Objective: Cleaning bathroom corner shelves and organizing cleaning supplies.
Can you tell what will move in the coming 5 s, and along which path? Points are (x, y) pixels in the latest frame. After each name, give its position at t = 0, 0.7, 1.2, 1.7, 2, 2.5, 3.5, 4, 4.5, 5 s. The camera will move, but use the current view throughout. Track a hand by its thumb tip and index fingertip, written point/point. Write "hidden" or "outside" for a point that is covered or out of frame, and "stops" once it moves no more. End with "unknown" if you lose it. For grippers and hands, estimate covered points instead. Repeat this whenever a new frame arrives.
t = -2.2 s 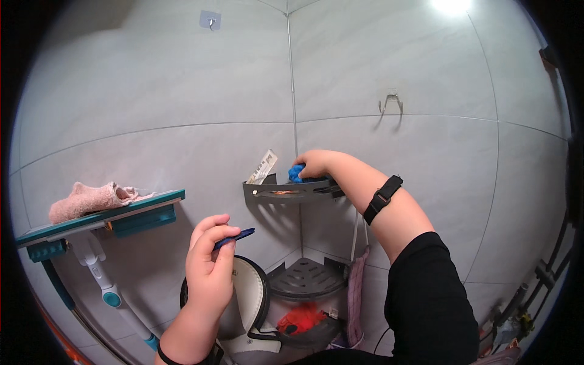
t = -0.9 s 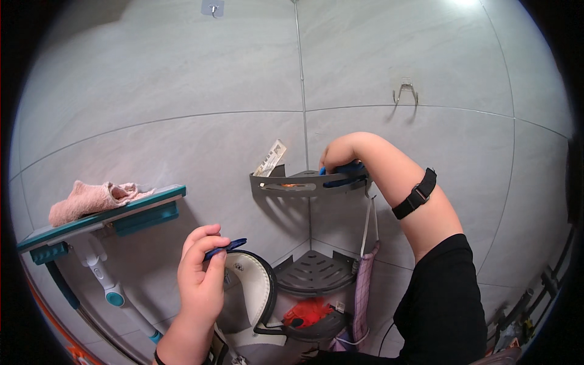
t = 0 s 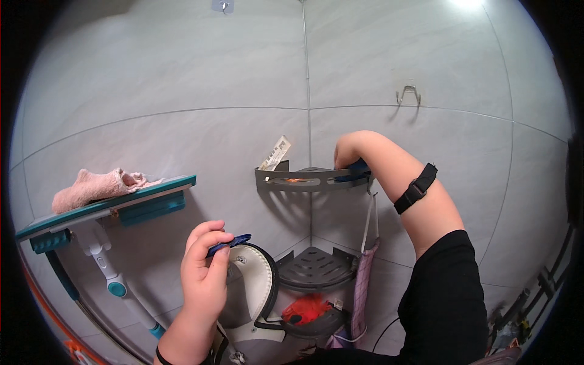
blue cleaning cloth: (355, 171) (245, 166) (326, 171) (257, 166) (286, 173) (266, 168) (321, 162) (345, 161) (274, 219) (295, 194)
round dark blue perforated disc: (230, 244) (212, 254) (216, 256) (230, 253) (207, 270) (208, 265) (218, 267) (224, 281) (202, 299) (187, 301)
left hand: (223, 251)/(228, 239) (207, 265)/(209, 251) (208, 265)/(211, 251) (220, 261)/(220, 246) (199, 279)/(193, 264) (196, 274)/(191, 258) (210, 275)/(205, 259) (214, 287)/(207, 273) (192, 305)/(184, 292) (177, 309)/(168, 293)
right hand: (338, 170)/(335, 166) (259, 191)/(248, 178) (332, 194)/(326, 173) (255, 194)/(251, 180) (294, 197)/(292, 178) (266, 194)/(266, 176) (321, 182)/(326, 162) (333, 180)/(342, 161) (272, 232)/(275, 218) (318, 183)/(304, 171)

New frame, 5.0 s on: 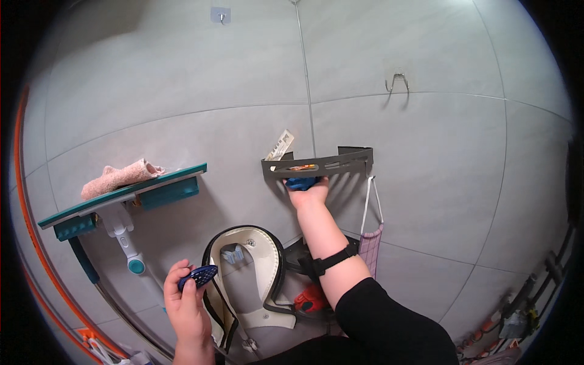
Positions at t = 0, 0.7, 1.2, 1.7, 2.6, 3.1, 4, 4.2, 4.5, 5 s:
blue cleaning cloth: (301, 182) (339, 180) (285, 188) (315, 191) (366, 139) (274, 159) (295, 155) (297, 158) (359, 158) (301, 162)
round dark blue perforated disc: (199, 276) (193, 280) (193, 280) (195, 279) (202, 276) (213, 276) (210, 277) (214, 278) stops
left hand: (189, 283)/(182, 269) (183, 286)/(176, 273) (181, 285)/(175, 272) (185, 285)/(179, 273) (192, 281)/(186, 269) (204, 281)/(197, 271) (201, 282)/(194, 271) (206, 282)/(200, 271) stops
right hand: (322, 171)/(309, 161) (355, 171)/(348, 158) (307, 173)/(292, 165) (332, 177)/(322, 164) (360, 142)/(370, 128) (269, 188)/(261, 174) (287, 185)/(283, 165) (293, 186)/(287, 167) (339, 171)/(348, 152) (297, 189)/(290, 173)

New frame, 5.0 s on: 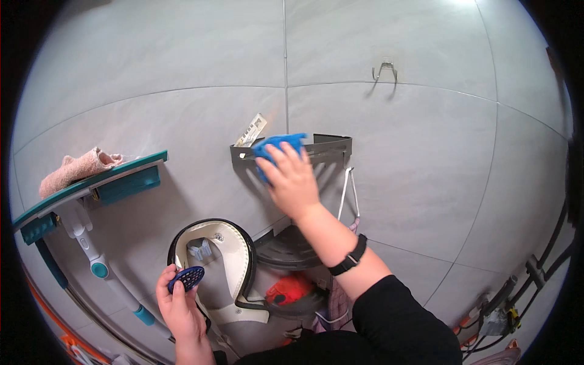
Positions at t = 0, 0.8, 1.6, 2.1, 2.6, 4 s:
blue cleaning cloth: (276, 149) (348, 137) (249, 141) (312, 145) (341, 136) (257, 149)
round dark blue perforated disc: (187, 279) (192, 273) (193, 273) (176, 283) (174, 284) (165, 294)
left hand: (177, 283)/(170, 272) (180, 276)/(174, 264) (184, 277)/(178, 263) (171, 285)/(165, 273) (170, 287)/(162, 274) (163, 297)/(156, 285)
right hand: (270, 179)/(264, 160) (335, 150)/(340, 134) (238, 168)/(234, 156) (308, 164)/(306, 143) (325, 149)/(330, 135) (248, 179)/(242, 164)

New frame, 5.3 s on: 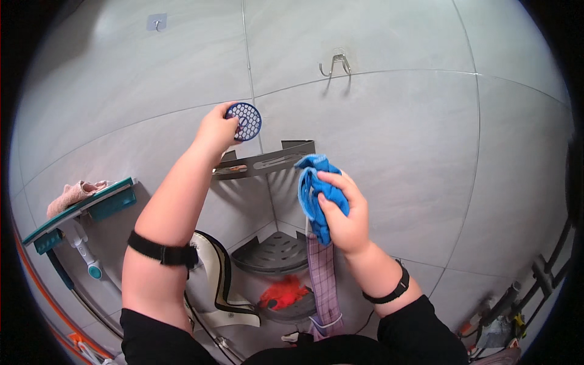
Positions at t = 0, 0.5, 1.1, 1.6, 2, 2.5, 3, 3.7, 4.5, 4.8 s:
blue cleaning cloth: (319, 193) (327, 227) (330, 232) (300, 250) (192, 328) hidden hidden hidden hidden hidden
round dark blue perforated disc: (243, 121) (248, 158) (255, 165) (255, 165) (255, 165) hidden hidden hidden hidden hidden
left hand: (237, 120)/(238, 105) (244, 153)/(245, 148) (245, 157)/(244, 155) (277, 297)/(274, 263) (229, 355)/(173, 320) unknown
right hand: (322, 198)/(321, 177) (326, 237)/(325, 217) (331, 239)/(328, 221) (301, 261)/(302, 240) (207, 348)/(187, 325) unknown

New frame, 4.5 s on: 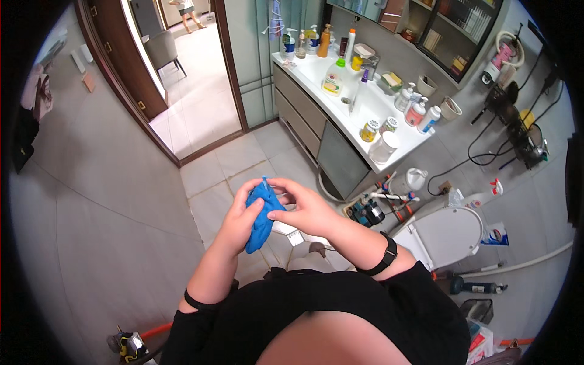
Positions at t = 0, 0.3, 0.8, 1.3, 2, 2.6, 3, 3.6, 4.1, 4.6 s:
blue cleaning cloth: (262, 214) (286, 169) (306, 107) (266, 78) (289, 62) (314, 64) (322, 68) (330, 81) (326, 114) (332, 101)
left hand: (261, 201)/(261, 181) (302, 176)/(283, 140) (316, 109)/(303, 90) (273, 78)/(267, 67) (290, 59)/(295, 56) (318, 62)/(324, 64) (328, 64)/(333, 68) (332, 75)/(335, 78) (318, 109)/(321, 111) (319, 100)/(324, 103)
right hand: (272, 217)/(270, 181) (296, 164)/(288, 145) (313, 106)/(305, 96) (272, 76)/(271, 72) (298, 63)/(296, 63) (328, 66)/(331, 69) (331, 72)/(331, 74) (328, 78)/(338, 86) (327, 116)/(335, 117) (344, 91)/(352, 95)

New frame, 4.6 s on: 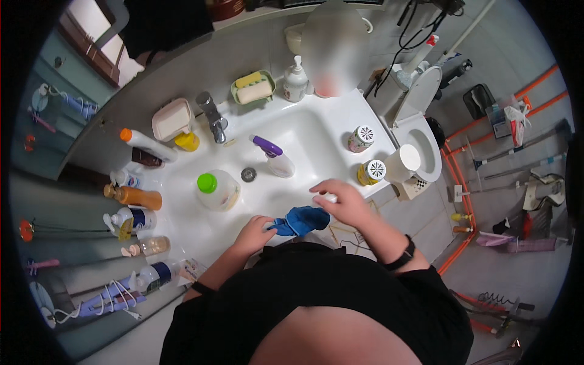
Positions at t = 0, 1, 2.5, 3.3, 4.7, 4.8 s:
blue cleaning cloth: (302, 221) (302, 221) (302, 221) (284, 225) (205, 243) (207, 242)
left hand: (276, 233)/(274, 221) (271, 232)/(263, 210) (271, 229)/(264, 212) (266, 234)/(261, 221) (204, 236)/(209, 226) (205, 235)/(209, 225)
right hand: (316, 206)/(315, 188) (517, 231)/(485, 150) (529, 250)/(444, 178) (297, 236)/(282, 207) (239, 105)/(233, 115) (240, 105)/(232, 116)

